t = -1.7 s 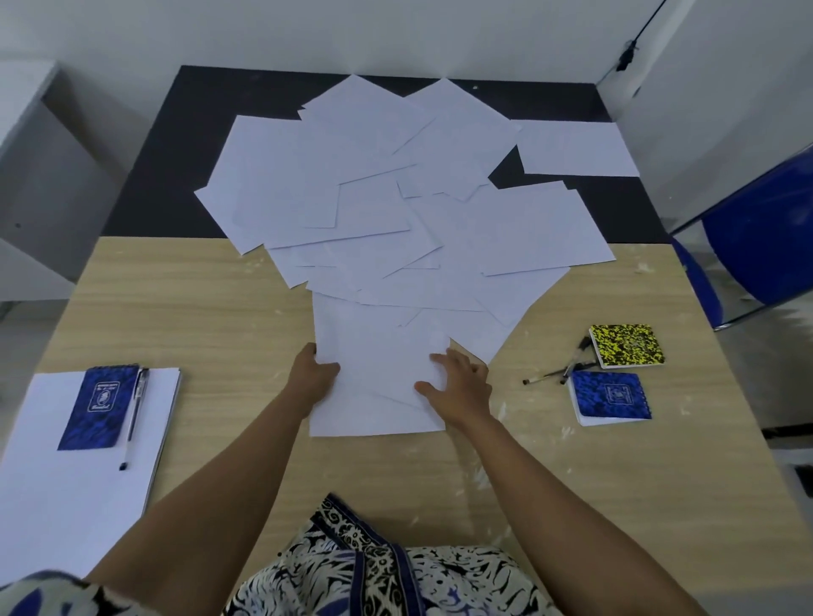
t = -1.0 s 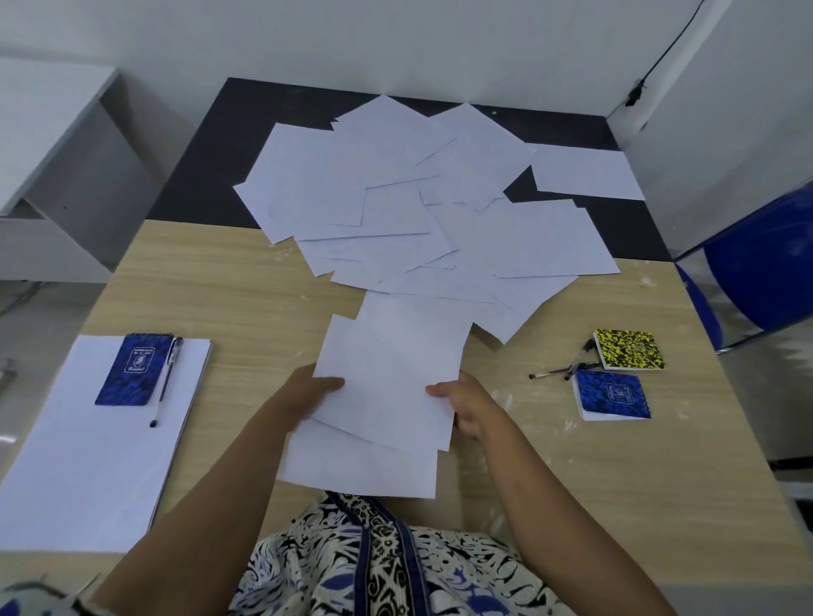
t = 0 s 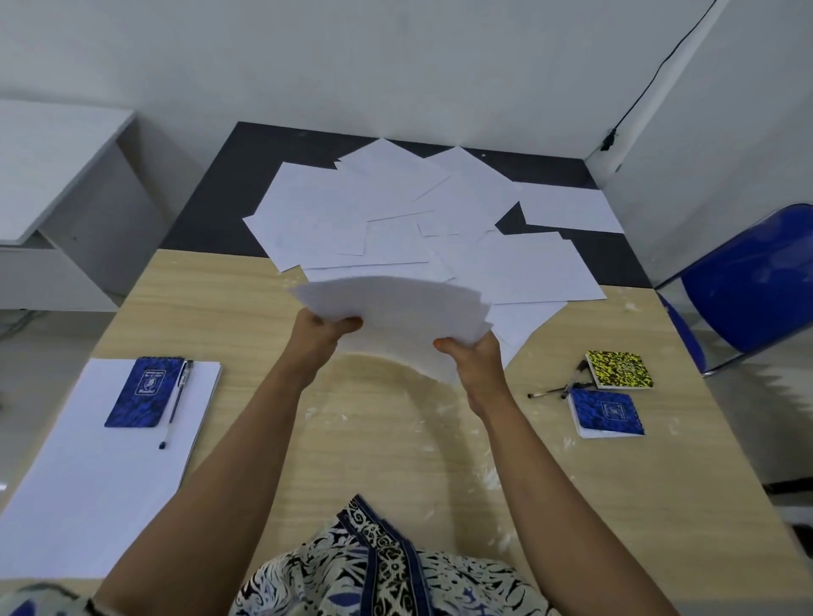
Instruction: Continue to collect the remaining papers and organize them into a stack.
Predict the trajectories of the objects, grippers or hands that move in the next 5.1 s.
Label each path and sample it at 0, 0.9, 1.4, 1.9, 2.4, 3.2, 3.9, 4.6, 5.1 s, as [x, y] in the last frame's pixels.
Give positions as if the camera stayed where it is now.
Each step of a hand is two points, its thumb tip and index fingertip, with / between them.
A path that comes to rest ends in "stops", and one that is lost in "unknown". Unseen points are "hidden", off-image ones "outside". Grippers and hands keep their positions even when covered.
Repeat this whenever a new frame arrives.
stack of white paper: [394, 324] [385, 318] [394, 302] [390, 289] [394, 298] [407, 322] [422, 346] [419, 362] [401, 376]
white paper sheet: [305, 226] [305, 226] [305, 226] [305, 226] [312, 227] [307, 272] [308, 290] [329, 317] [341, 330]
left hand: [362, 325]/[358, 301] [350, 297]/[345, 287] [353, 298]/[345, 291] [352, 280]/[344, 268] [351, 270]/[331, 247] [353, 308]/[324, 288] [351, 326]/[321, 306] [358, 364]/[306, 328] [356, 367]/[322, 334]
right hand: [433, 342]/[446, 319] [422, 322]/[428, 309] [426, 304]/[431, 299] [421, 288]/[422, 287] [425, 294]/[427, 289] [445, 315]/[447, 314] [458, 343]/[461, 338] [457, 358]/[458, 352] [434, 368]/[446, 360]

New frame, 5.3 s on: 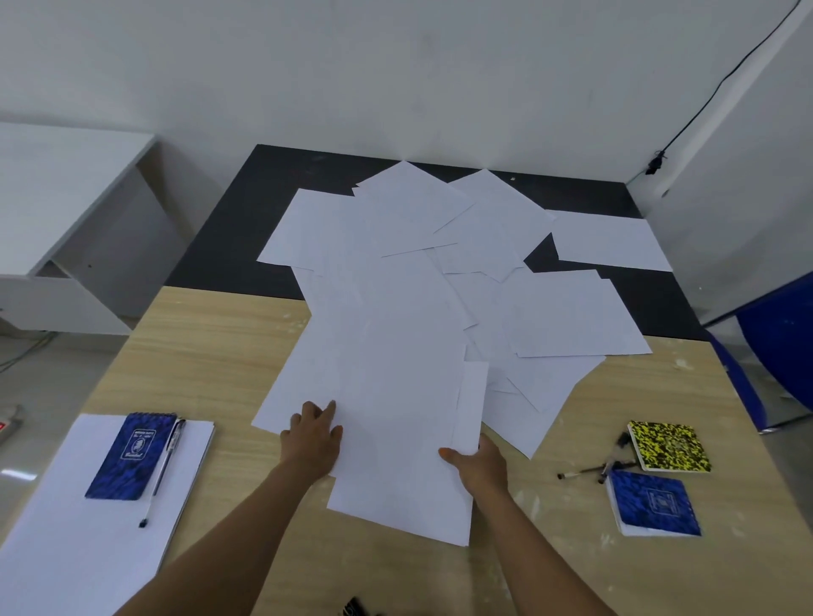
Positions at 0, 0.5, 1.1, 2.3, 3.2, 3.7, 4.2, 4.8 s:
stack of white paper: [409, 451] [424, 434] [425, 431] [416, 437] [413, 440] [413, 433] [419, 354] [413, 382]
left hand: [339, 422]/[329, 397] [337, 439]/[294, 412] [328, 402]/[290, 400] [303, 412]/[313, 392] [338, 450]/[349, 425] [367, 426]/[344, 410] [365, 384]/[362, 358] [365, 378]/[355, 357]
right hand: [438, 450]/[457, 438] [482, 462]/[476, 444] [479, 464]/[469, 440] [478, 468]/[471, 450] [482, 457]/[471, 454] [470, 456]/[472, 440] [472, 400]/[478, 381] [464, 405]/[477, 380]

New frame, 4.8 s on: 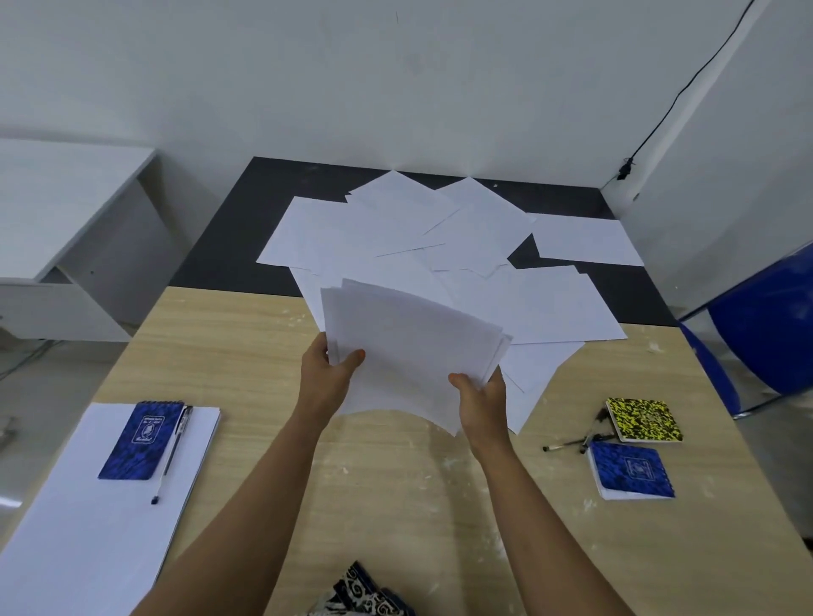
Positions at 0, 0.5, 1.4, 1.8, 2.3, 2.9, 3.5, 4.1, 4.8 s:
stack of white paper: [406, 356] [406, 356] [385, 366] [351, 371] [343, 363] [345, 364] [372, 377] [372, 388] [375, 419]
white paper sheet: hidden hidden [406, 286] [406, 286] [403, 287] [412, 283] [459, 284] [455, 324] [403, 362]
left hand: [363, 352]/[353, 336] [368, 354]/[356, 340] [344, 376]/[341, 361] [305, 375]/[303, 361] [295, 370]/[290, 364] [301, 369]/[291, 363] [340, 400]/[320, 380] [338, 414]/[326, 396] [335, 431]/[329, 410]
right hand: [453, 374]/[464, 352] [445, 385]/[446, 363] [438, 393]/[433, 383] [419, 371]/[426, 362] [406, 328]/[449, 314] [439, 325]/[435, 315] [480, 331]/[488, 318] [463, 392]/[474, 382] [435, 429]/[437, 413]

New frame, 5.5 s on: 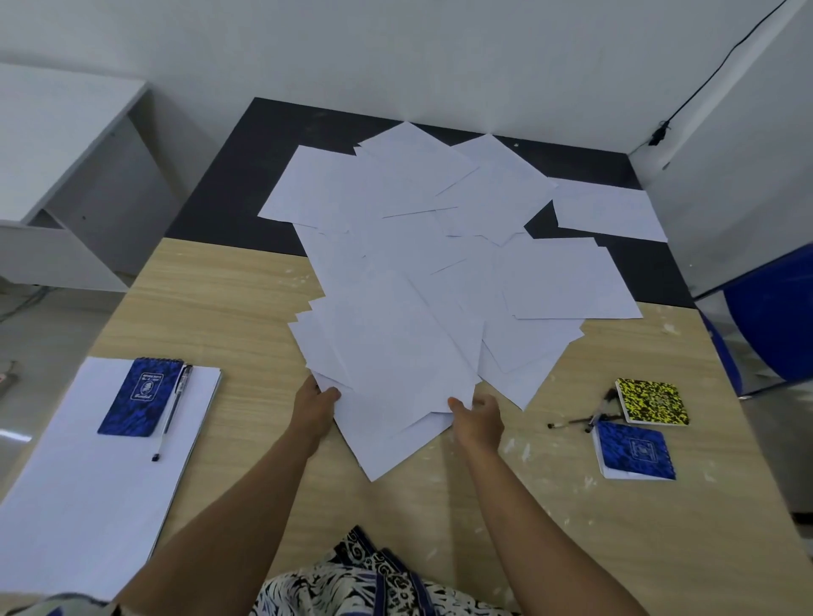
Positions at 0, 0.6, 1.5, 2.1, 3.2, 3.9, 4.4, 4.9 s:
stack of white paper: [387, 375] [384, 378] [382, 390] [387, 414] [415, 328] [409, 363] [404, 365] [405, 357]
left hand: [336, 392]/[335, 373] [342, 397]/[333, 376] [341, 408]/[339, 392] [344, 409]/[339, 390] [351, 353]/[356, 326] [348, 351]/[354, 327] [347, 356]/[352, 328] [351, 349]/[347, 326]
right hand: [453, 402]/[467, 402] [432, 393]/[474, 380] [432, 400]/[478, 380] [431, 417]/[448, 414] [464, 363]/[473, 345] [475, 377]/[484, 378] [456, 378]/[467, 350] [454, 377]/[461, 360]

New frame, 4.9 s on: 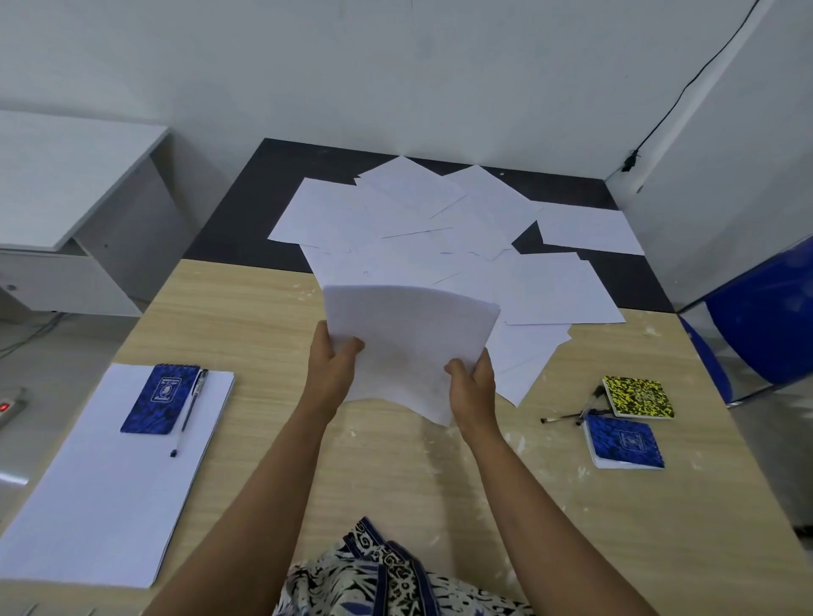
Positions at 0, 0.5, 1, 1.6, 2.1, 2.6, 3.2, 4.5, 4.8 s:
stack of white paper: [404, 347] [396, 339] [390, 339] [413, 326] [422, 337] [422, 338] [423, 338] [425, 350] [422, 355]
white paper sheet: [556, 288] [556, 288] [556, 288] [556, 288] [560, 286] [554, 292] [555, 292] [459, 320] [445, 348]
left hand: [356, 340]/[352, 321] [348, 339]/[349, 325] [351, 345]/[349, 335] [374, 334]/[372, 324] [388, 344]/[379, 339] [389, 344]/[380, 338] [388, 344]/[380, 338] [389, 358]/[377, 351] [383, 371]/[375, 363]
right hand: [448, 364]/[455, 348] [435, 375]/[440, 362] [443, 375]/[434, 360] [472, 332]/[482, 331] [490, 313]/[518, 301] [502, 317]/[517, 317] [505, 308]/[522, 310] [438, 378]/[447, 375] [460, 373]/[481, 384]

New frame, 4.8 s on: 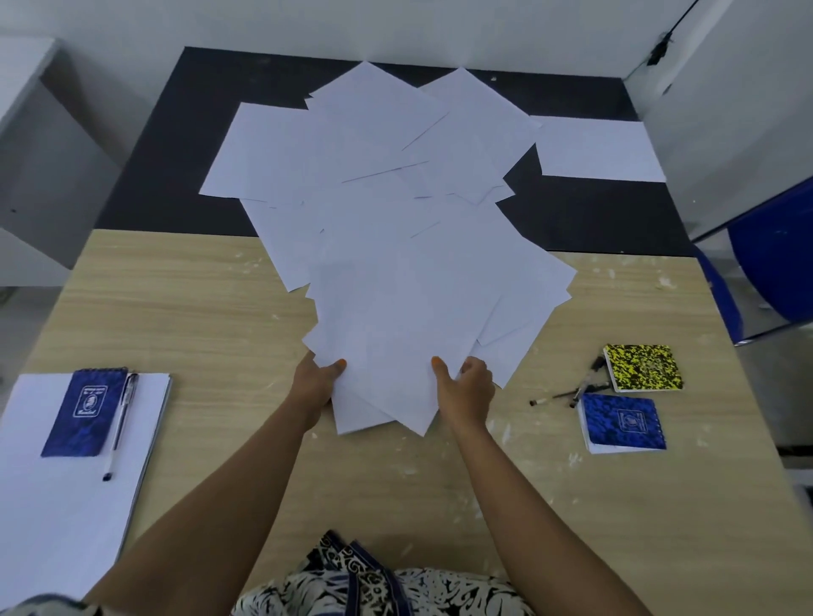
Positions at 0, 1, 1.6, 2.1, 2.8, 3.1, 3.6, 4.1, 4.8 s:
stack of white paper: [391, 337] [400, 369] [392, 382] [385, 376] [378, 357] [390, 337] [427, 270] [414, 280] [419, 289]
white paper sheet: [419, 324] [423, 368] hidden hidden hidden hidden hidden hidden hidden
left hand: [346, 360]/[337, 347] [278, 361]/[334, 371] [330, 387]/[332, 380] [316, 382]/[328, 377] [333, 377]/[327, 357] [343, 344]/[339, 328] [350, 277]/[347, 255] [356, 239]/[322, 249] [312, 247]/[310, 246]
right hand: [436, 358]/[462, 365] [462, 383]/[461, 375] [476, 357]/[471, 345] [462, 372]/[461, 360] [426, 358]/[437, 356] [431, 351]/[432, 342] [449, 291]/[454, 282] [443, 296]/[449, 289] [449, 308]/[457, 296]

